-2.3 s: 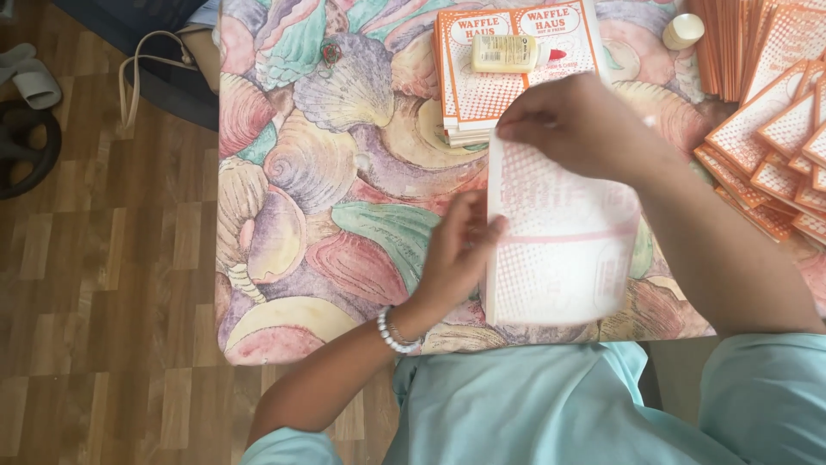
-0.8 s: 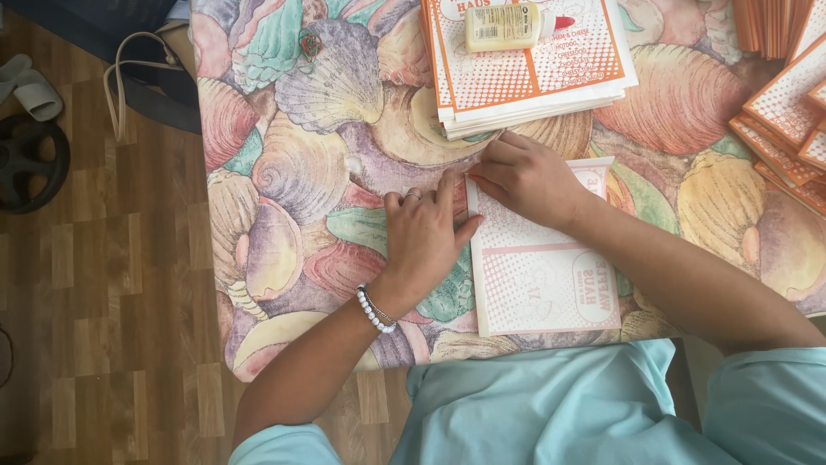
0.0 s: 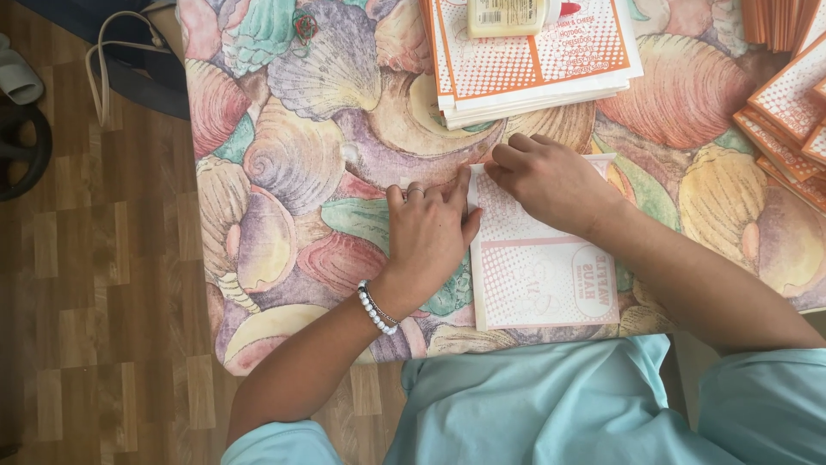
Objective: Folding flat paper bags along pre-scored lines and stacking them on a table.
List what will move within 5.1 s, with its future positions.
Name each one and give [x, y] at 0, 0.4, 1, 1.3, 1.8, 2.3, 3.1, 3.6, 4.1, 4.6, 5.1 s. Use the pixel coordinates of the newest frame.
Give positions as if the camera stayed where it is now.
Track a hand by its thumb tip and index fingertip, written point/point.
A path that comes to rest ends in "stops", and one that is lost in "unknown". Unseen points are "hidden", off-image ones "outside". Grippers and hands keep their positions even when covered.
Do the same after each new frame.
left hand: [480, 208]/[466, 168] [478, 212]/[466, 161] [485, 205]/[502, 158] [491, 198]/[504, 161] [493, 202]/[508, 157] [493, 203]/[520, 161] [499, 197]/[530, 163] [501, 192]/[515, 168] [474, 190]/[487, 176] [481, 191]/[490, 177] [501, 188]/[493, 170]
right hand: [499, 176]/[504, 177] [499, 172]/[494, 172] [585, 160]/[564, 164] [605, 157]/[588, 164] [594, 178]/[564, 163] [597, 176]/[557, 161] [590, 170]/[587, 169] [631, 155]/[616, 157] [583, 180]/[579, 179] [526, 186]/[522, 186] [602, 165]/[599, 149]

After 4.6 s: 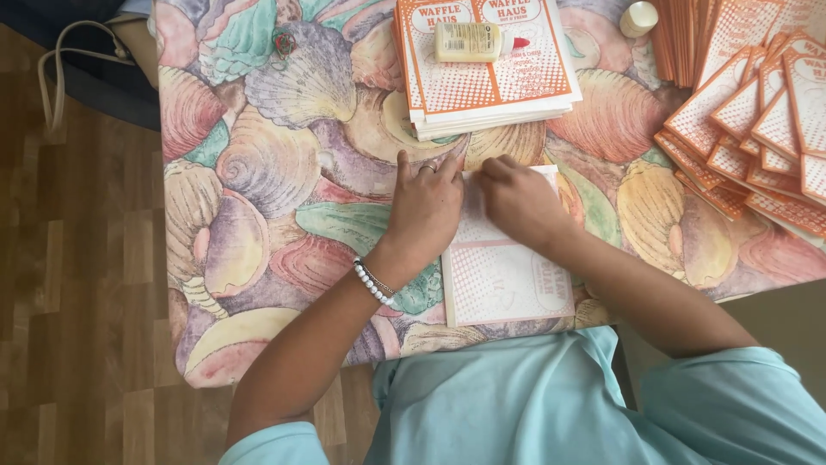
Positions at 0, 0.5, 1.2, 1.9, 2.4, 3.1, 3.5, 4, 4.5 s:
orange and white Waffle Haus paper bag: [506, 243] [506, 243] [542, 156] [526, 192] [530, 169] [559, 147] [543, 148] [520, 149] [524, 141]
left hand: [449, 191]/[457, 180] [466, 193]/[459, 176] [466, 167]/[469, 157] [461, 147]/[455, 143] [540, 138]/[550, 112] [534, 120]/[539, 100] [522, 110]/[530, 104] [521, 108]/[535, 111] [508, 98]/[514, 95]
right hand: [488, 191]/[485, 192] [553, 171]/[549, 158] [574, 155]/[586, 132] [581, 181]/[576, 181] [514, 170]/[546, 60] [546, 139]/[566, 103] [564, 145]/[598, 94] [524, 190]/[542, 162] [560, 153]/[570, 120]

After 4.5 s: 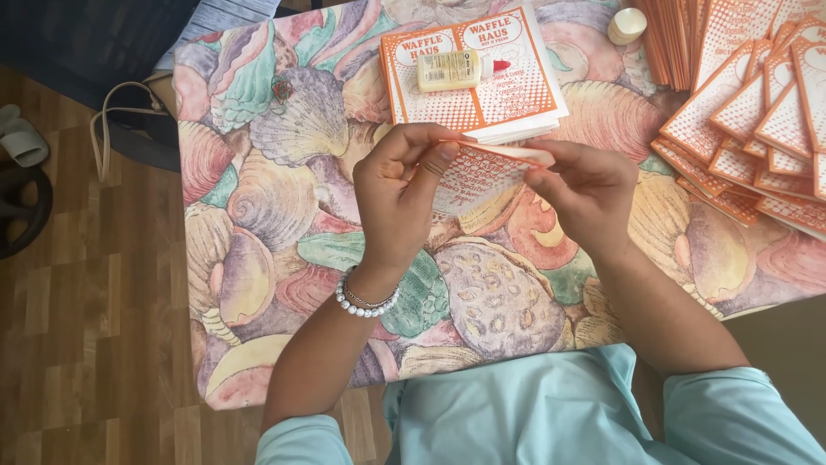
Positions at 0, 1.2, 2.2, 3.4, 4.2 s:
orange and white Waffle Haus paper bag: [481, 173] [489, 169] [490, 152] [513, 222] [510, 220]
left hand: [449, 142]/[455, 138] [461, 147]/[459, 139] [450, 142]/[448, 128] [473, 255]/[484, 221] [469, 260]/[484, 219]
right hand: [527, 178]/[535, 145] [543, 161]/[553, 150] [454, 193]/[467, 178] [502, 265]/[502, 261] [514, 221]/[500, 217]

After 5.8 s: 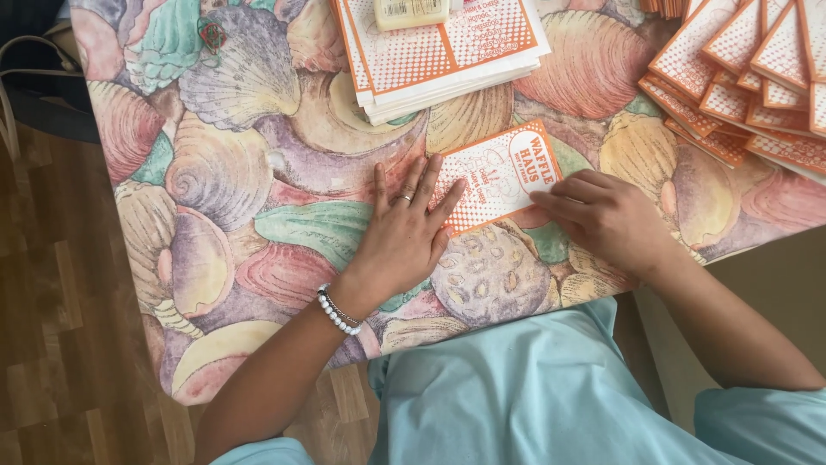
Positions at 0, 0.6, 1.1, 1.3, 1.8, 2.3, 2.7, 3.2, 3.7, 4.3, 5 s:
orange and white Waffle Haus paper bag: [490, 178] [494, 180] [487, 178] [483, 182] [490, 185] [505, 200] [598, 79] [695, 51] [805, 19] stops
left hand: [447, 228]/[466, 181] [448, 230]/[462, 183] [451, 232]/[457, 176] [447, 231]/[455, 177] [452, 171]/[452, 148] [486, 193]/[471, 173] [572, 120]/[552, 113] [405, 116]/[399, 81] [396, 85]/[394, 84] [389, 93]/[359, 59] [379, 100]/[367, 82]
right hand: [543, 210]/[532, 203] [539, 214]/[526, 213] [484, 181]/[463, 164] [504, 153]/[480, 142] [555, 137]/[552, 143] [564, 147]/[576, 99] [607, 134]/[700, 37] unknown

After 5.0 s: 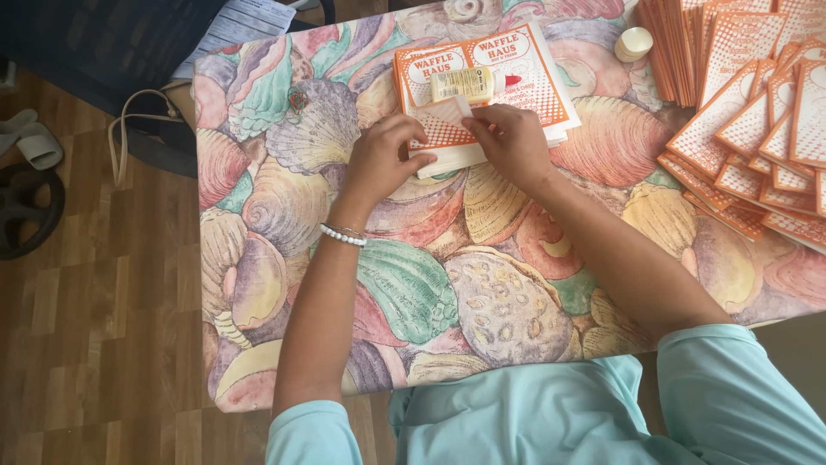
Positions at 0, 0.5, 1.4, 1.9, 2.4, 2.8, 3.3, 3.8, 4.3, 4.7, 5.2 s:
orange and white Waffle Haus paper bag: [484, 93] [484, 96] [480, 90] [471, 99] outside [472, 34] [471, 134] [480, 148] stops
small glue bottle with red cap: [466, 85] [466, 85] [466, 85] [469, 68] [455, 64] stops
left hand: [433, 157]/[425, 142] [432, 154]/[429, 157] [429, 134]/[430, 107] [436, 125]/[431, 123] outside [399, 39]/[392, 32] [392, 136]/[392, 128] [395, 159]/[404, 151] [396, 164]/[407, 157] [401, 162]/[408, 156] [404, 162]/[411, 157]
right hand: [467, 123]/[468, 117] [469, 129]/[469, 124] [456, 135]/[465, 137] [474, 81]/[465, 50] [458, 88]/[445, 55] [534, 75]/outside [514, 159]/[533, 120] [518, 158]/[539, 130] [526, 156]/[546, 132] [526, 156]/[545, 133] [527, 157]/[544, 139]

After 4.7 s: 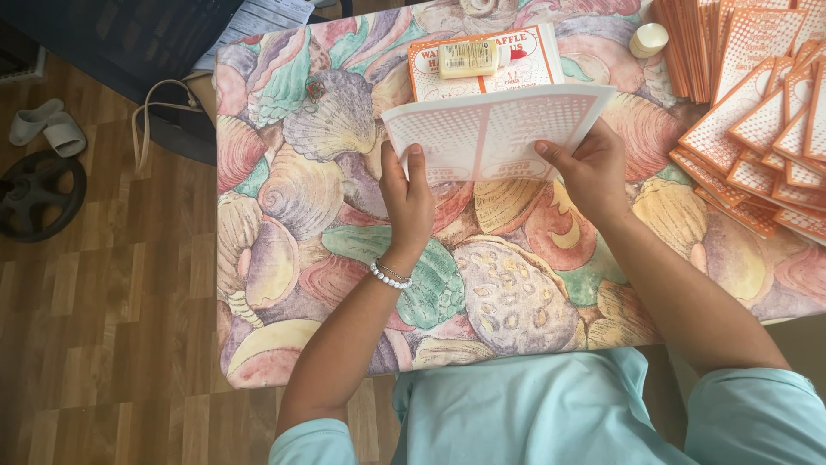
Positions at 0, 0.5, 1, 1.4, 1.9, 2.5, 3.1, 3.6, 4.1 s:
orange and white Waffle Haus paper bag: [485, 134] [487, 136] [489, 134] [483, 140] [517, 269] [521, 246] stops
left hand: [411, 146]/[419, 142] [414, 147]/[422, 143] [415, 150]/[418, 137] [414, 153]/[419, 152] [425, 216]/[413, 195] [446, 203]/[452, 200] stops
right hand: [534, 145]/[554, 123] [535, 147]/[553, 130] [545, 126]/[602, 75] [465, 106]/[475, 90] [502, 188]/[499, 189] [495, 194]/[492, 190] [505, 187]/[496, 186] [509, 183]/[504, 190] [505, 194]/[504, 194]

